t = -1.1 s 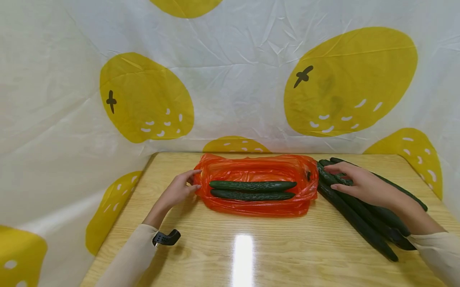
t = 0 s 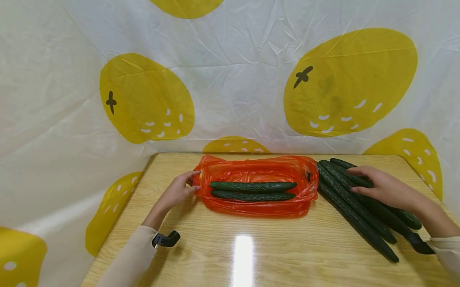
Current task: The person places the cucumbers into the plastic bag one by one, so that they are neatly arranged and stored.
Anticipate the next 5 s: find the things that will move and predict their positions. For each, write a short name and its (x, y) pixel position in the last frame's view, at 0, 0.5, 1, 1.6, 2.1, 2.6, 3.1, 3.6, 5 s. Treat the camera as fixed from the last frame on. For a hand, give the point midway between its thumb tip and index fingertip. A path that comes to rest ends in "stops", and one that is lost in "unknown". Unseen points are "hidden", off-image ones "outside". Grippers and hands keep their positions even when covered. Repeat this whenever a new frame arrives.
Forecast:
short dark green cucumber: (380, 181) (380, 181) (380, 181) (380, 181) (380, 181) (380, 181) (381, 182) (380, 183) (372, 171)
right hand: (356, 181) (365, 179) (376, 178) (384, 179) (390, 182) unknown

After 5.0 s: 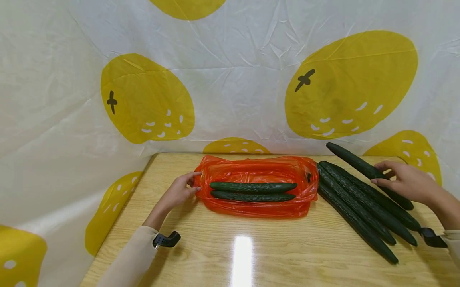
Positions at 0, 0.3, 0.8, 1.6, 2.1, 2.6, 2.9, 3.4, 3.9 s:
short dark green cucumber: (372, 172) (369, 174) (361, 172) (342, 170) (324, 167) (310, 167) (303, 166) (292, 168) (280, 167)
right hand: (378, 175) (375, 176) (367, 176) (350, 174) (333, 171) (320, 170) (313, 170) (303, 171) (292, 170)

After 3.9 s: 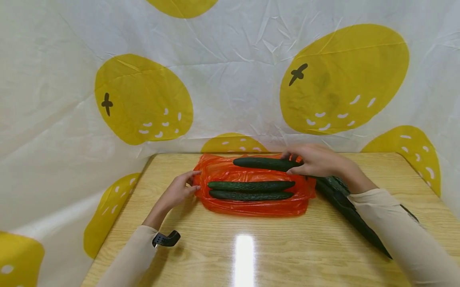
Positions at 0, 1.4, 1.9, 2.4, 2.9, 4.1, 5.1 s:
short dark green cucumber: (277, 164) (257, 167) (252, 170) (250, 173) (250, 175) stops
right hand: (289, 167) (265, 169) (260, 171) (257, 174) (257, 176) (257, 177) (281, 172)

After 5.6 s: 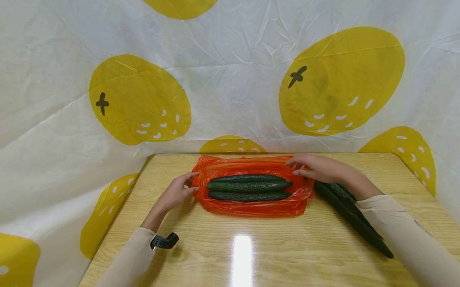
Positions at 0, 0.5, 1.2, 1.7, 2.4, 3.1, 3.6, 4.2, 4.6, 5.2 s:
right hand: (295, 171) (312, 168) (326, 173) (341, 174) (360, 178) (365, 183) (367, 186) (373, 191) (377, 195) (376, 191)

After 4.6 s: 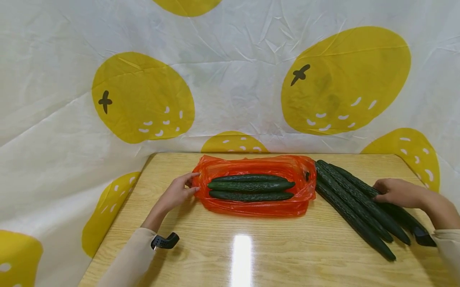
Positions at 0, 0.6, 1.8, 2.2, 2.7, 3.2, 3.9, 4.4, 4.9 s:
long dark green cucumber: (378, 195) (378, 192) (356, 176) (338, 169) (322, 166) (311, 165) (292, 165) (277, 169) (265, 173)
right hand: (379, 196) (379, 192) (357, 177) (342, 172) (328, 168) (316, 167) (299, 167) (287, 171) (276, 175)

